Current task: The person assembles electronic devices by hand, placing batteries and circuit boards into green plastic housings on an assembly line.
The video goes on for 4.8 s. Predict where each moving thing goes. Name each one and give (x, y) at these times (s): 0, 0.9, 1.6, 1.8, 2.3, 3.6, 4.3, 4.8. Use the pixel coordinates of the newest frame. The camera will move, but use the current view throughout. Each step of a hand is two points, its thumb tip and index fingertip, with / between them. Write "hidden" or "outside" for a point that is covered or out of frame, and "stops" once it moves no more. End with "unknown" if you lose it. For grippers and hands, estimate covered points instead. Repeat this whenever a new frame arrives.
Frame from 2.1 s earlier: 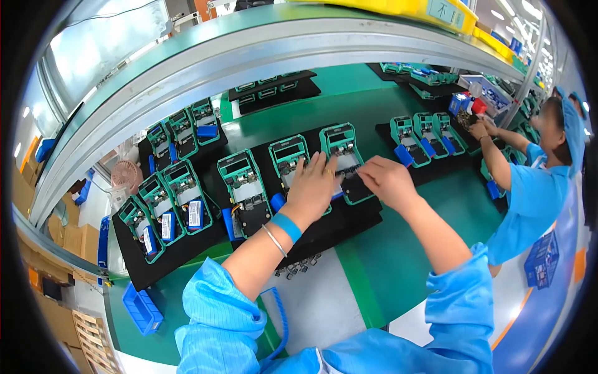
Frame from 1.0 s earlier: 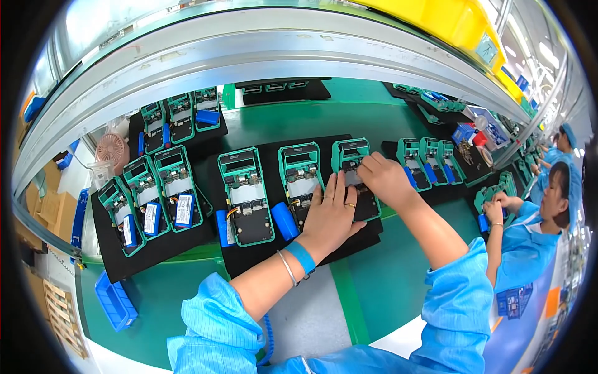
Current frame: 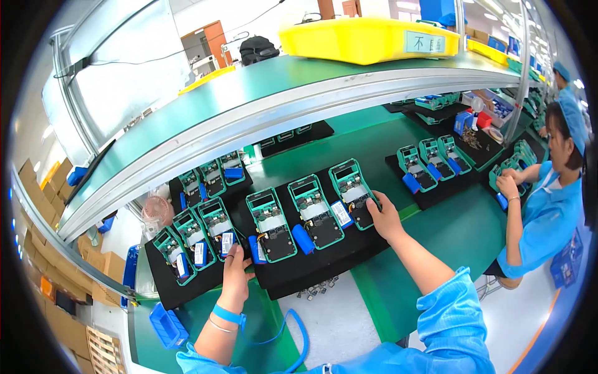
black foam tray with three green housings: (313, 224) (438, 267) (460, 246) (456, 228) stops
blue battery pack: (341, 214) (466, 259) (483, 236) (494, 223) hidden hidden hidden hidden
left hand: (240, 246)/(238, 244) (392, 296)/(381, 282) (389, 289)/(395, 286) (329, 293)/(346, 283) (288, 281)/(286, 261) (313, 266)/(308, 248) (313, 272)/(306, 257) (315, 272)/(308, 257)
right hand: (367, 201)/(371, 192) (484, 245)/(485, 240) (422, 295)/(423, 285) (451, 270)/(452, 259) (332, 298)/(328, 289) (344, 299)/(343, 297) (310, 240)/(306, 238) (312, 239)/(308, 237)

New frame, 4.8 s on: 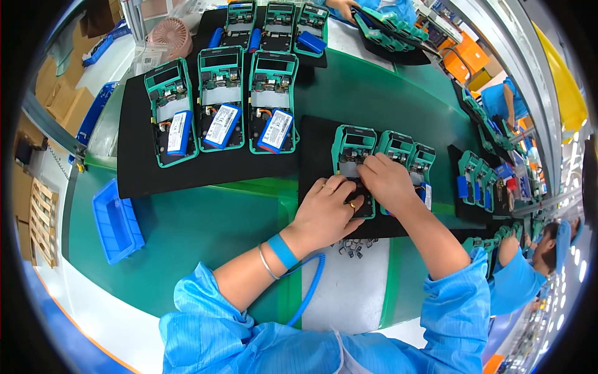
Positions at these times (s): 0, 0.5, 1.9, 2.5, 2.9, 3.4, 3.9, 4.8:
green plastic housing: (353, 170) (353, 171) (341, 164) stops
green plastic housing: (392, 159) (392, 159) (394, 170) (395, 175) (383, 169) stops
blue battery pack: hidden hidden (401, 199) (378, 194) hidden hidden hidden hidden
left hand: (356, 221)/(360, 200) (357, 219)/(359, 199) (395, 215)/(407, 185) (375, 203)/(383, 178) (378, 215)/(385, 188) (385, 217)/(390, 190) stops
right hand: (367, 179)/(366, 175) (365, 178)/(364, 174) (351, 256)/(358, 255) (360, 270)/(361, 264) (394, 222)/(393, 216) (394, 180)/(396, 177) (397, 168)/(397, 161) (360, 259)/(365, 257)

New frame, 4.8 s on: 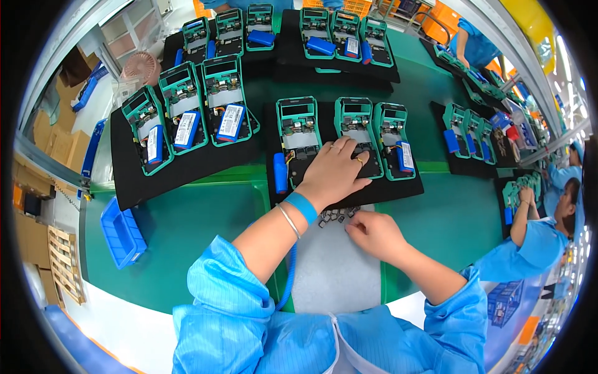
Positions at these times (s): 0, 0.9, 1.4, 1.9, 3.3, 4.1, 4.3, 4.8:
black foam tray with three green housings: (344, 154) (344, 154) (344, 154) (344, 154) (344, 154) (391, 215) (412, 233) (463, 217)
green plastic housing: (301, 140) (301, 140) (301, 140) (301, 140) (301, 140) (373, 208) (403, 230) (454, 219)
green plastic housing: (358, 137) (350, 135) (350, 135) (350, 135) (350, 135) (409, 209) (432, 228) (476, 217)
blue battery pack: (280, 173) (280, 173) (280, 173) (280, 173) (280, 173) (356, 241) (393, 265) (451, 242)
blue battery pack: hidden (335, 160) (335, 160) (335, 160) (335, 160) (393, 234) (419, 253) (470, 236)
blue battery pack: (405, 157) (402, 161) (379, 166) (381, 167) (365, 153) (419, 221) (442, 239) (486, 227)
left hand: (364, 181)/(365, 154) (400, 178)/(403, 157) (385, 184)/(388, 148) (388, 184)/(391, 156) (264, 198)/(257, 176) (324, 255)/(318, 223) (363, 276)/(357, 248) (411, 258)/(420, 239)
right hand: (349, 232)/(354, 230) (346, 239)/(346, 233) (401, 153)/(403, 152) (401, 150)/(401, 147) (414, 161)/(416, 165) (451, 232)/(445, 230) (466, 251)/(463, 247) (412, 254)/(428, 237)

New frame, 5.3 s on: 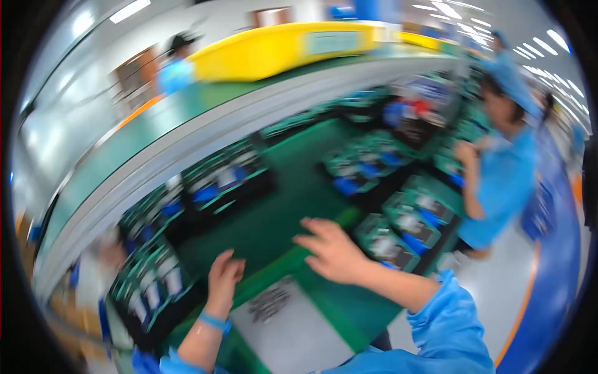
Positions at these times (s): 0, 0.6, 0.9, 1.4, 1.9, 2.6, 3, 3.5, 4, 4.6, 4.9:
black foam tray with three green housings: (224, 178) (224, 178) (225, 194) (236, 200) (247, 233) (253, 245) stops
black foam tray with three green housings: (234, 206) (234, 206) (234, 211) (252, 236) (271, 272) (276, 289) stops
green plastic housing: hidden hidden hidden (212, 208) (220, 238) (220, 258) (220, 258) (220, 258) (227, 258) stops
green plastic housing: hidden hidden hidden (234, 192) (243, 225) (249, 235) stops
blue battery pack: (206, 194) (206, 194) (207, 198) (221, 222) (233, 257) (240, 278) (250, 269) (212, 268) (209, 274) stops
blue battery pack: hidden hidden hidden (246, 203) (262, 233) (269, 251) stops
left hand: (235, 265)/(231, 253) (211, 225)/(191, 230) (207, 223)/(193, 231) (220, 258)/(211, 259) (235, 302)/(228, 296) (245, 303)/(227, 277) (271, 277)/(258, 263) (193, 251)/(203, 249) (260, 290)/(246, 272) (267, 289)/(256, 272) (266, 290)/(256, 273)
right hand: (312, 259)/(300, 237) (274, 180)/(287, 169) (268, 180)/(282, 170) (291, 202)/(304, 191) (316, 231)/(329, 217) (291, 311)/(290, 306) (289, 314)/(288, 310) (294, 314)/(292, 310) (252, 264)/(249, 263) (252, 250)/(247, 248) (247, 247)/(242, 245)

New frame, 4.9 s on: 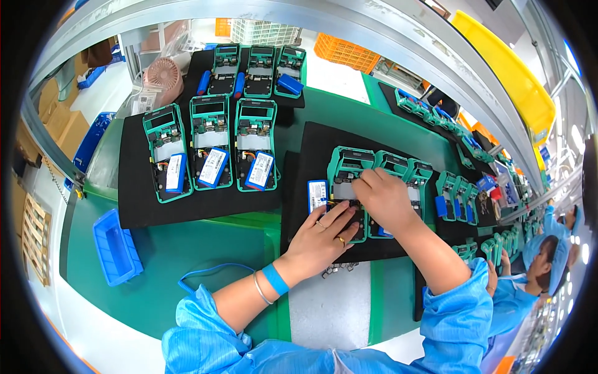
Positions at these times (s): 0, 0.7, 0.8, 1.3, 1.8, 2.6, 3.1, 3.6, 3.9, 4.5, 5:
green plastic housing: (349, 192) (336, 177) (337, 179) (335, 176) (335, 176) (335, 176) (335, 176) (335, 176) (335, 176) (335, 176) (329, 179)
green plastic housing: (389, 180) (389, 180) (389, 180) (389, 180) (389, 180) (387, 190) (383, 189) (382, 189) (382, 190) (380, 181) (382, 180)
blue battery pack: (318, 196) (307, 182) (308, 183) (306, 190) stops
blue battery pack: (389, 218) (389, 218) (389, 218) (389, 218) (359, 213) hidden hidden hidden hidden hidden (361, 203)
left hand: (347, 246)/(356, 225) (327, 228)/(343, 206) (332, 230)/(346, 206) (378, 236)/(394, 209) (350, 228)/(357, 204) (367, 234)/(377, 201) (370, 233)/(378, 201) (370, 233)/(378, 202) (371, 233)/(378, 202) (363, 226)/(376, 190) (327, 198)/(319, 157)
right hand: (365, 195)/(366, 192) (338, 277)/(338, 272) (334, 277)/(333, 270) (345, 284)/(343, 278) (333, 282)/(333, 279) (391, 201)/(394, 199) (389, 197)/(393, 194) (390, 197)/(393, 195) (392, 190)/(395, 189) (364, 263)/(365, 260) (347, 271)/(351, 271)

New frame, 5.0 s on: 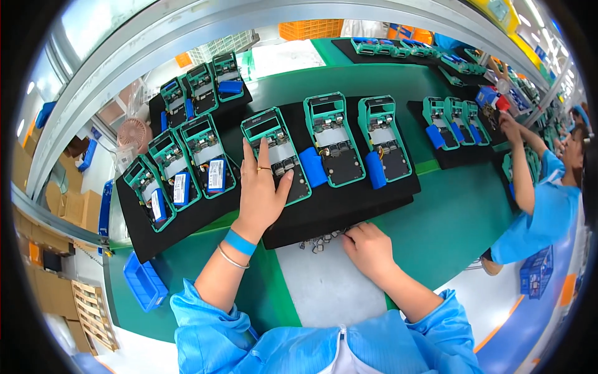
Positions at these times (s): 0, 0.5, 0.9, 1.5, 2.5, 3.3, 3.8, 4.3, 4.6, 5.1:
black foam tray with three green housings: (335, 161) (335, 161) (335, 161) (335, 161) (335, 161) (335, 161) (327, 151) (372, 169) (432, 218) (440, 227)
green plastic housing: (277, 156) (279, 150) (279, 150) (279, 150) (279, 150) (279, 150) (277, 153) (345, 173) (425, 221) (440, 230)
green plastic housing: (334, 139) (334, 139) (334, 139) (334, 139) (334, 139) (334, 139) (330, 139) (385, 161) (447, 210) (461, 218)
blue battery pack: (255, 176) (255, 176) (255, 176) (255, 176) (255, 176) (255, 176) (249, 175) (289, 182) (378, 231) (394, 243)
blue battery pack: (313, 166) (313, 166) (313, 166) (313, 166) (313, 166) (313, 166) (310, 166) (369, 191) (434, 237) (448, 241)
left hand: (289, 174)/(262, 140) (343, 176)/(349, 146) (385, 183)/(391, 154) (384, 174)/(390, 146) (387, 175)/(391, 147) (381, 178)/(384, 145) (252, 177)/(242, 171) (298, 182)/(286, 168) (383, 240)/(366, 212) (402, 270)/(385, 242)
right hand: (346, 238)/(349, 237) (361, 243)/(360, 238) (356, 245)/(357, 241) (395, 136)/(395, 134) (394, 132)/(391, 128) (387, 126)/(394, 120) (393, 145)/(394, 145) (437, 163)/(438, 158) (478, 210)/(477, 207) (483, 235)/(484, 230)

